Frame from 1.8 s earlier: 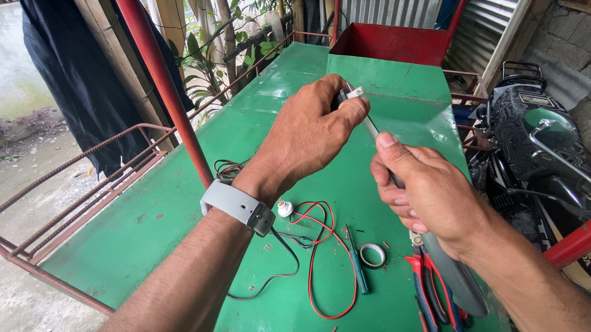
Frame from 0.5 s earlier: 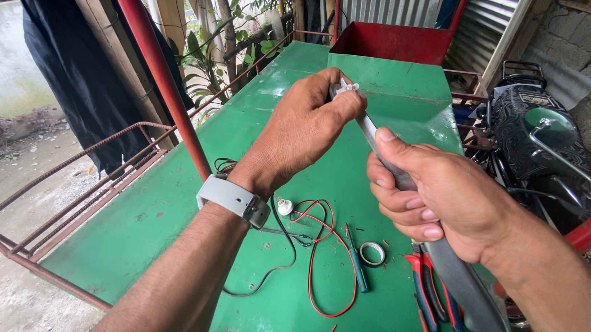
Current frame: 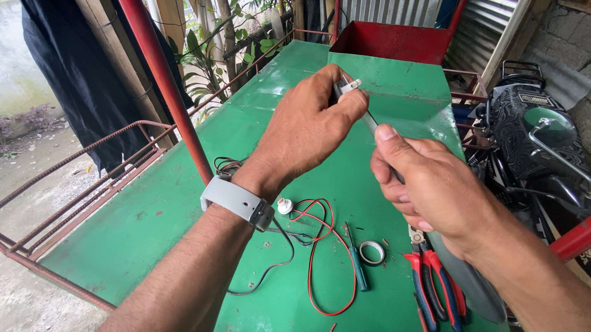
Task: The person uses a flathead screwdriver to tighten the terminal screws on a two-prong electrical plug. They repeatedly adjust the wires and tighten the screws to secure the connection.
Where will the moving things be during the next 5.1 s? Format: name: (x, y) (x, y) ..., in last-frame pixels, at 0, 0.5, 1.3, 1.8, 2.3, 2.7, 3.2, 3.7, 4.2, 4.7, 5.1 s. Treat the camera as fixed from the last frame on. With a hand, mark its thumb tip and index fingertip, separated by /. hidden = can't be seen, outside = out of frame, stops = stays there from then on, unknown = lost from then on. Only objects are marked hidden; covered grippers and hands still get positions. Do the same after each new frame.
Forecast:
black two-prong plug with cord: (342, 89) (341, 91) (345, 94) (345, 95) (345, 96) (346, 95) (345, 93) (341, 98) (340, 101) stops
left hand: (360, 97)/(346, 103) (364, 96)/(346, 101) (362, 106)/(345, 109) (366, 103)/(343, 109) (360, 106)/(340, 116) (361, 105)/(344, 113) (375, 98)/(348, 106) (368, 100)/(351, 106) (367, 107)/(355, 105) (364, 107)/(351, 109) (365, 106)/(352, 110)
right hand: (388, 131)/(387, 183) (391, 132)/(388, 183) (384, 129)/(385, 184) (387, 127)/(387, 181) (384, 130)/(384, 184) (383, 129)/(383, 183) (391, 125)/(391, 180) (382, 134)/(379, 176) (384, 133)/(379, 171) (384, 136)/(379, 167) (378, 130)/(372, 163)

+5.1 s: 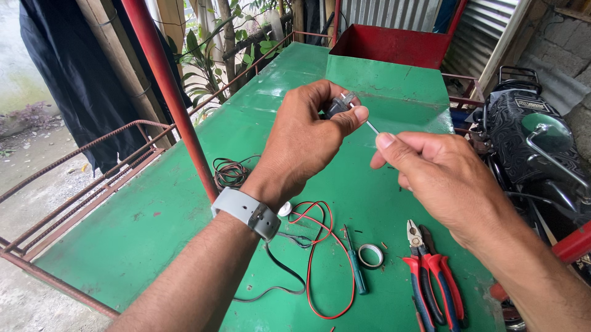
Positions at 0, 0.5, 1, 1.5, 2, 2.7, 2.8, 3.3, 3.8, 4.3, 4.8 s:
black two-prong plug with cord: (339, 105) (337, 108) (336, 106) (339, 106) (339, 107) (339, 107) (339, 106) (339, 104) (342, 107) (340, 93) (342, 97)
gray-handled flat-bladed tool: (407, 173) (406, 174) (406, 173) (406, 176) (407, 177) (408, 172) (408, 171) (410, 169) (419, 165) (422, 175) (420, 178)
left hand: (366, 110)/(354, 114) (360, 114)/(348, 118) (361, 112)/(347, 116) (364, 111)/(351, 118) (366, 111)/(355, 117) (363, 110)/(348, 119) (364, 110)/(347, 118) (364, 106)/(352, 116) (364, 109)/(353, 118) (349, 98)/(344, 93) (360, 103)/(352, 96)
right hand: (379, 134)/(373, 166) (378, 142)/(383, 171) (378, 138)/(375, 165) (385, 142)/(378, 170) (386, 143)/(379, 171) (381, 142)/(380, 166) (381, 140)/(381, 164) (382, 137)/(379, 162) (398, 128)/(385, 155) (395, 136)/(384, 166) (388, 140)/(382, 173)

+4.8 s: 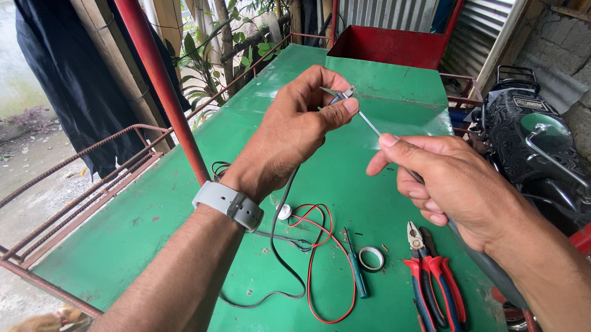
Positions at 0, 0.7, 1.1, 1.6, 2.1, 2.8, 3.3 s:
black two-prong plug with cord: (338, 98) (339, 102) (338, 99) (338, 96) (337, 98) (339, 100) (328, 107)
gray-handled flat-bladed tool: (418, 177) (422, 177) (418, 174) (416, 173) (417, 174) (431, 162) (423, 161)
left hand: (356, 103)/(348, 97) (358, 105)/(351, 103) (357, 101)/(351, 103) (357, 96)/(350, 102) (358, 96)/(351, 105) (336, 77)/(351, 83) (336, 82)/(335, 96)
right hand: (385, 139)/(380, 173) (387, 142)/(381, 174) (389, 143)/(379, 173) (386, 136)/(378, 167) (384, 136)/(376, 166) (409, 116)/(390, 153) (389, 137)/(388, 153)

